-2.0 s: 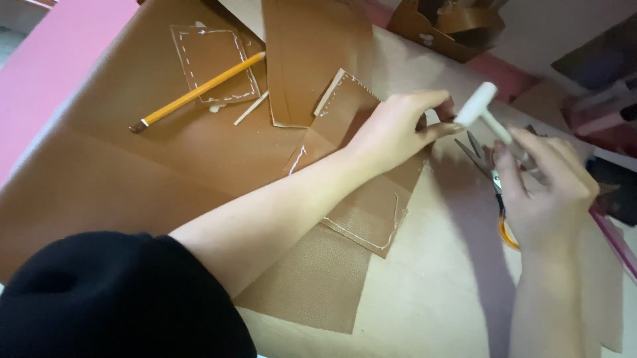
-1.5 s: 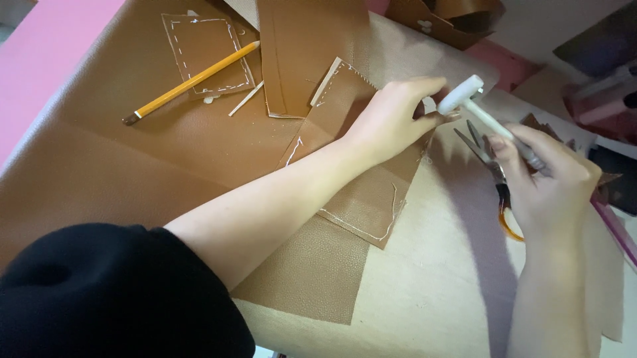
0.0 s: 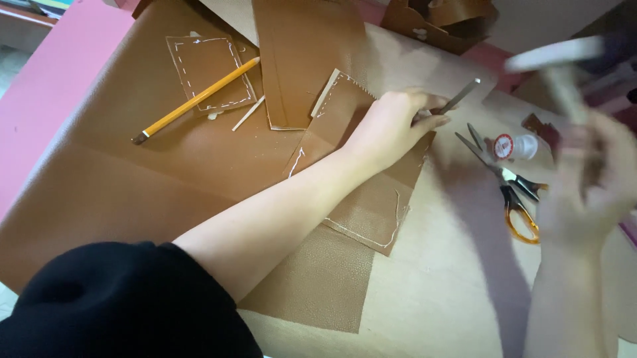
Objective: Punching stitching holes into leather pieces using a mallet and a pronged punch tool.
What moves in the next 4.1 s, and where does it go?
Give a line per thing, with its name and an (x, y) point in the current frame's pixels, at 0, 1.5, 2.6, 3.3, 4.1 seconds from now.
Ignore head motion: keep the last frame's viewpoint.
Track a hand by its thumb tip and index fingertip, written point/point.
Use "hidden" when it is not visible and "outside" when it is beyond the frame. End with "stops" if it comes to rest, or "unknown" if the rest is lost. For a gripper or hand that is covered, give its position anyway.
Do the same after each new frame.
small white mallet: (565, 89) (513, 104) (528, 92) (531, 89) (506, 105)
metal pronged punch: (457, 98) (455, 98) (456, 99) (458, 98) (446, 107)
right hand: (570, 128)/(565, 120) (530, 131)/(533, 120) (553, 126)/(556, 120) (561, 127)/(554, 115) (578, 122)/(552, 123)

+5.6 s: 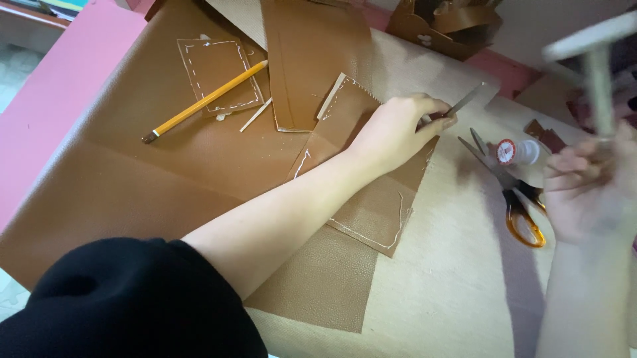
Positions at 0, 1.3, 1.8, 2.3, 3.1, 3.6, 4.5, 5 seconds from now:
small white mallet: (598, 76) (592, 86) (630, 85) (591, 80) (536, 96) (513, 121) (540, 98) (517, 127)
right hand: (624, 132)/(622, 137) (615, 127)/(613, 140) (621, 133)/(614, 133) (613, 125)/(613, 137) (586, 128)/(602, 149) (606, 121)/(606, 138) (612, 135)/(610, 143) (614, 132)/(615, 141)

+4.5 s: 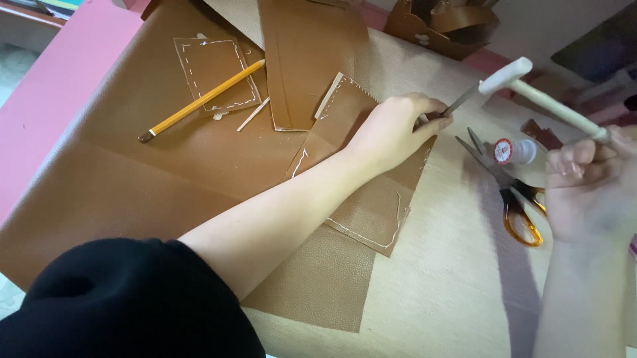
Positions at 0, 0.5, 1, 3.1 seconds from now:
small white mallet: (540, 98) (518, 127) (575, 88) (476, 146)
left hand: (449, 121)/(448, 123) (450, 122)/(443, 127) (453, 122)/(449, 126) (450, 120)/(447, 108)

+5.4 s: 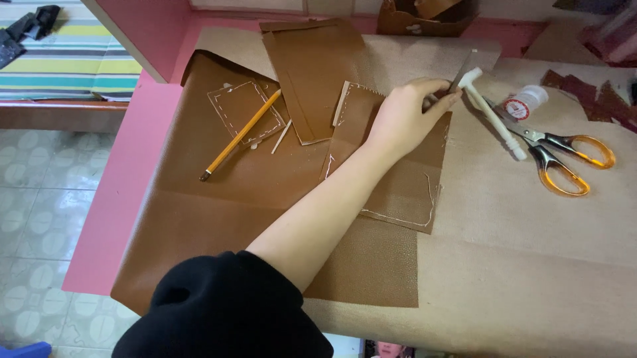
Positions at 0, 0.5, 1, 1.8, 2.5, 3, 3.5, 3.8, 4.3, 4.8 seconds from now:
small white mallet: (490, 112) (490, 112) (488, 104) (523, 60) (548, 52) (580, 39) (615, 19) (583, 39) (555, 47) (559, 54)
left hand: (457, 97)/(453, 90) (460, 96)/(455, 100) (462, 92)/(457, 100) (461, 92)/(458, 93) (459, 92)/(454, 98) (457, 93)/(450, 102) (461, 96)/(455, 101) stops

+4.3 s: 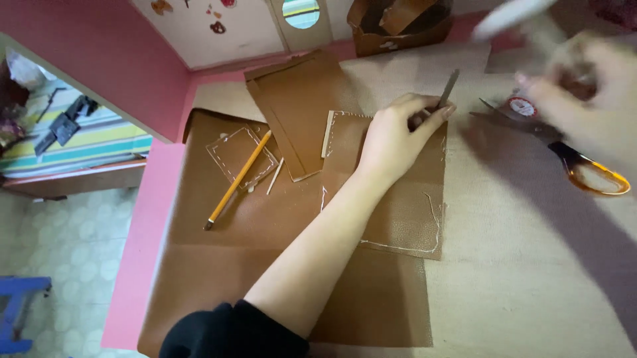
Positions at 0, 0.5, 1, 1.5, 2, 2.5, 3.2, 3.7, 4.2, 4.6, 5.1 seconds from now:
small white mallet: (545, 38) (559, 40) (585, 29) (596, 33) (505, 84) (503, 78) (553, 50) (509, 74) (545, 43) (500, 85) (514, 71)
metal pronged punch: (447, 92) (445, 95) (448, 96) (448, 98) (446, 105) (449, 100) (447, 102) (448, 100) (447, 99) (443, 105) (446, 98)
right hand: (523, 76)/(560, 91) (538, 69)/(540, 69) (520, 84)/(573, 92) (525, 80)/(577, 99) (518, 97)/(551, 116) (529, 97)/(547, 117) (527, 95)/(557, 111) (536, 95)/(553, 115) (535, 95)/(572, 108) (541, 94)/(563, 110) (550, 94)/(571, 110)

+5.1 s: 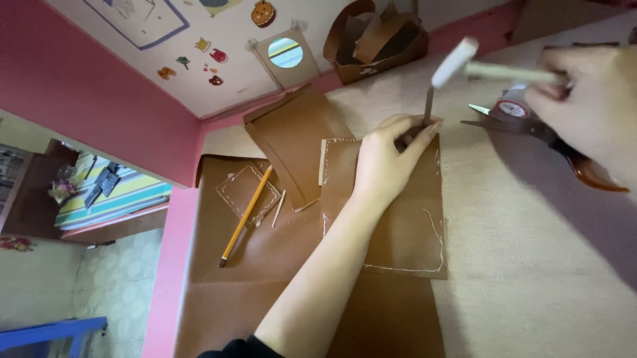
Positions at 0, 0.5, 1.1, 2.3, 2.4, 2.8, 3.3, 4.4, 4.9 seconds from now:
small white mallet: (494, 72) (497, 57) (512, 54) (589, 11) (501, 63) (517, 53) (500, 60) hidden (472, 53)
left hand: (435, 130)/(439, 124) (436, 128)/(439, 126) (433, 128)/(437, 123) (433, 129)/(431, 125) (432, 129)/(431, 125) (433, 129)/(432, 130) (432, 130)/(432, 123) (425, 116)/(427, 107) (422, 118)/(433, 109)
right hand: (537, 88)/(561, 101) (537, 88)/(571, 95) (543, 82)/(575, 96) (546, 76)/(567, 90) (548, 76)/(576, 92) (554, 75)/(588, 91) (542, 79)/(561, 90) unknown

